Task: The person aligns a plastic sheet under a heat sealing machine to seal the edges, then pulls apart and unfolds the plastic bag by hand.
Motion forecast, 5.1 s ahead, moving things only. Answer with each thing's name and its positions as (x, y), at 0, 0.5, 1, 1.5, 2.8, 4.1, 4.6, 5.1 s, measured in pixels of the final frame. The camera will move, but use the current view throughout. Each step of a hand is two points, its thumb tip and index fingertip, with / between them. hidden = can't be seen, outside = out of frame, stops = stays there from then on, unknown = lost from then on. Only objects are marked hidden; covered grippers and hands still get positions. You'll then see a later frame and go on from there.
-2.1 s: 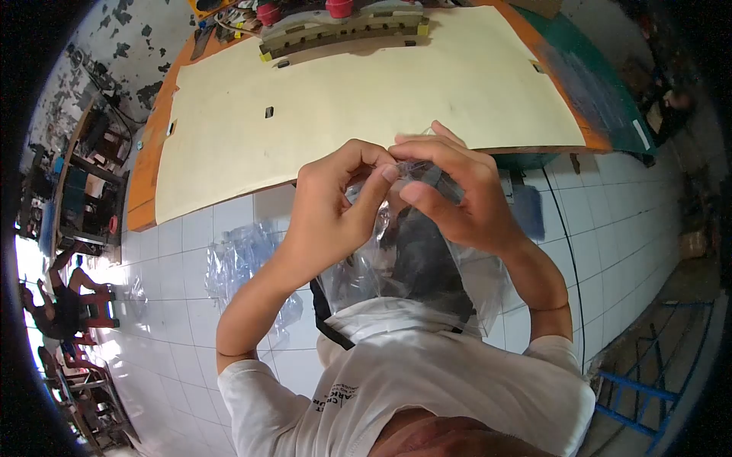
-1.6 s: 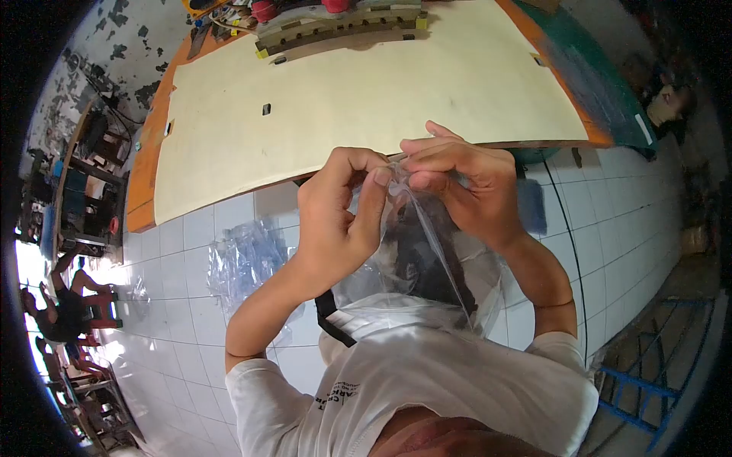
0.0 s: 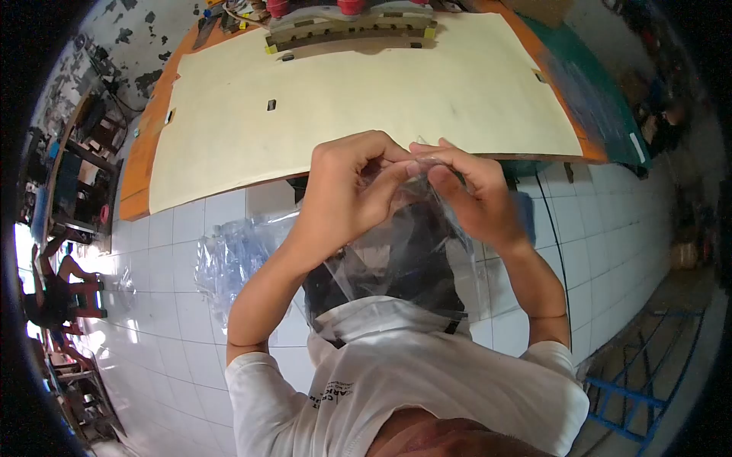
clear plastic bag: (387, 246) (417, 235) (414, 236) (418, 241) (424, 210) (419, 202) (424, 210) (462, 245)
left hand: (410, 172)/(407, 166) (319, 202)/(315, 166) (289, 175)/(291, 149) (294, 192)/(282, 127) (287, 166)/(279, 133) (300, 165)/(277, 166) (309, 193)/(301, 214) (446, 225)/(425, 246)
right hand: (429, 168)/(422, 162) (577, 150)/(554, 144) (594, 149)/(575, 142) (585, 140)/(569, 134) (596, 149)/(581, 136) (599, 155)/(578, 143) (582, 150)/(563, 136) (428, 298)/(461, 254)

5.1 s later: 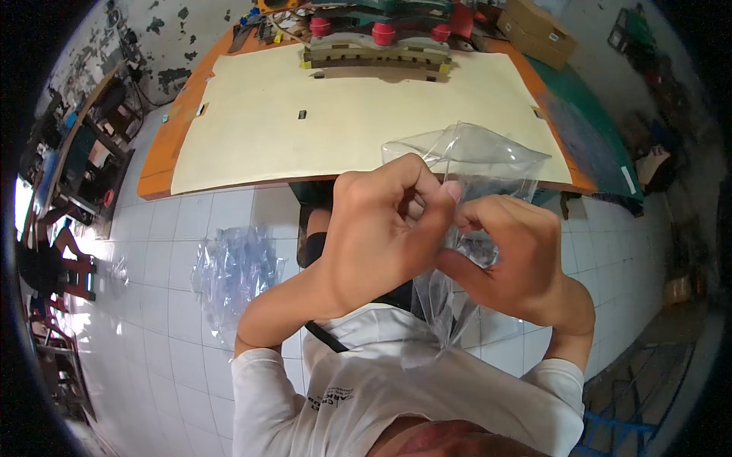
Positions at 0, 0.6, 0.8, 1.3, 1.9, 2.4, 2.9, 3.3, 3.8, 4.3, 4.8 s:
clear plastic bag: (463, 211) (442, 293) (404, 314) (377, 308) (371, 308) (365, 297) (356, 289) (361, 282) (399, 229) (409, 152) (404, 130)
left hand: (452, 196)/(437, 211) (395, 290)/(381, 256) (362, 335)/(335, 330) (310, 320)/(296, 335) (353, 294)/(345, 235) (335, 256)/(333, 244) (307, 237)/(310, 233) (221, 218)/(226, 219) (235, 150)/(243, 154) (296, 84)/(299, 89) (304, 66)/(314, 69)
right hand: (438, 253)/(463, 221) (488, 308)/(488, 305) (462, 313)/(471, 306) (414, 273)/(427, 271) (387, 268)/(371, 248) (381, 263)/(371, 246) (409, 266)/(406, 242) (466, 246)/(462, 235) (519, 160)/(493, 163) (519, 96)/(507, 102) (518, 83)/(510, 91)

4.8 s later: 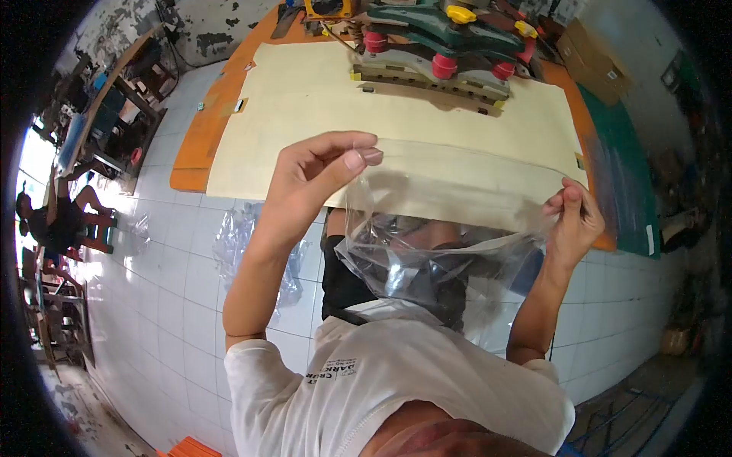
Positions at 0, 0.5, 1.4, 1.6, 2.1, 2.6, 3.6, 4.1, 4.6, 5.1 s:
clear plastic bag: (448, 226) (447, 232) (428, 189) (428, 173) (424, 172) (427, 173) (425, 163) (427, 163) stops
left hand: (361, 155)/(370, 143) (366, 164)/(374, 166) (367, 97)/(364, 108) (364, 101)/(361, 107) (364, 98)/(365, 101) (362, 100)/(362, 104) (356, 92)/(344, 90) (359, 89)/(340, 88) (355, 97)/(357, 89) (357, 104)/(361, 92)
right hand: (569, 183)/(559, 178) (572, 183)/(561, 178) (491, 126)/(488, 129) (488, 120)/(487, 124) stops

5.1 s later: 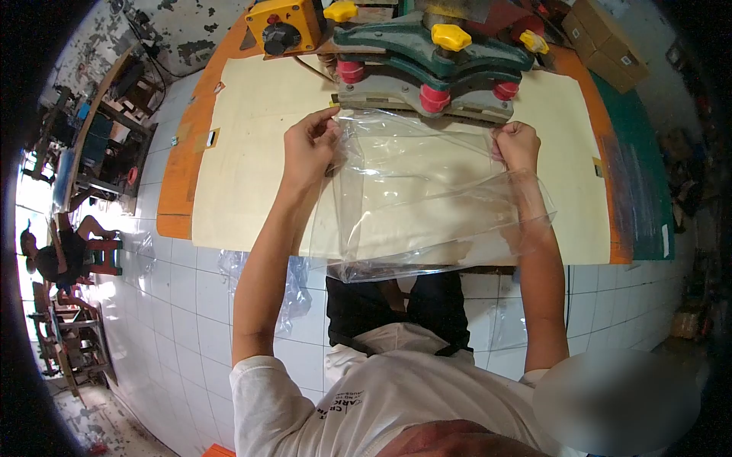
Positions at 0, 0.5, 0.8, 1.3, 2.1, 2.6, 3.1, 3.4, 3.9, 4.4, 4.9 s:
clear plastic bag: (429, 197) (431, 202) (435, 207) (428, 202) (414, 191) (412, 196) (414, 214) (403, 234) (413, 277) (427, 272) (435, 288)
left hand: (337, 131)/(339, 114) (334, 137)/(343, 117) (344, 154)/(356, 133) (350, 142)/(353, 128) (340, 144)/(351, 126) (341, 130)/(348, 132) (339, 143)/(329, 132) (328, 161)/(329, 149) (348, 251)/(334, 188) (334, 201)/(336, 184) (351, 216)/(336, 184)
right hand: (496, 130)/(499, 136) (494, 130)/(500, 136) (500, 131)/(500, 135) (497, 133)/(499, 134) (489, 130)/(489, 124) (488, 128)/(489, 137) (497, 135)/(494, 141) (542, 162)/(538, 164) (558, 181)/(550, 181) (570, 189)/(566, 188) (583, 210)/(579, 208)

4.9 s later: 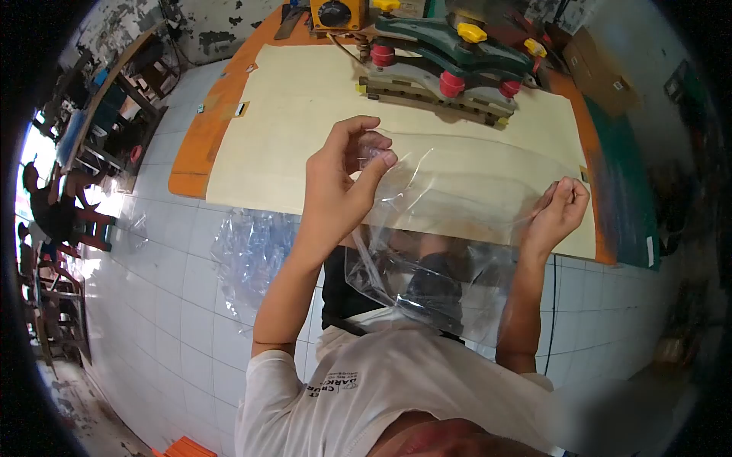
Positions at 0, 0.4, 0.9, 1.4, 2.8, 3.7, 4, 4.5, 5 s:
clear plastic bag: (446, 231) (453, 235) (455, 238) (459, 237) (460, 238) (573, 330) (554, 378) hidden hidden
left hand: (387, 151)/(378, 126) (380, 156)/(377, 141) (383, 155)/(383, 140) (387, 158)/(383, 134) (398, 165)/(391, 137) (330, 157)/(327, 145) (333, 158)/(329, 151) (330, 159)/(330, 153) (334, 160)/(333, 157)
right hand: (567, 180)/(564, 180) (575, 184)/(573, 186) (579, 185)/(576, 186) (586, 188)/(583, 189) (587, 191)/(584, 191) (622, 329)/(627, 325) (584, 332)/(588, 328) (554, 312)/(564, 313) (610, 240)/(614, 237)

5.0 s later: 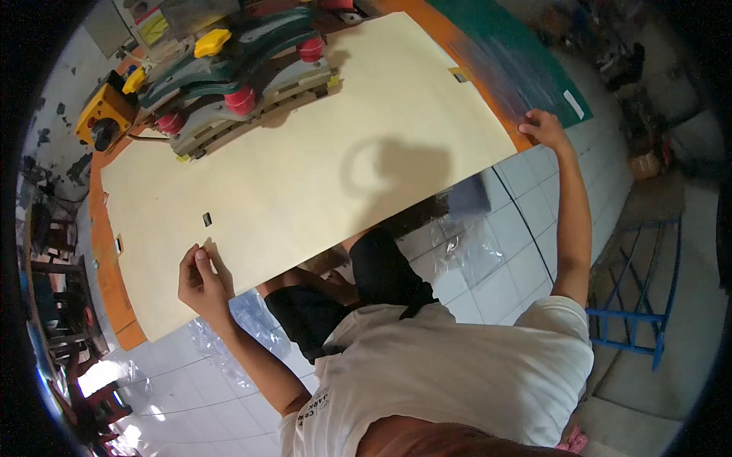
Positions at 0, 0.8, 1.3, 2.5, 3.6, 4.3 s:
clear plastic sheet: (517, 82) (552, 41) (621, 103) (250, 315) (264, 303) (218, 398)
left hand: (198, 252)/(197, 246) (198, 252)/(197, 247) (197, 269)/(188, 256) (188, 260)/(178, 254) (335, 331)/(336, 328) outside

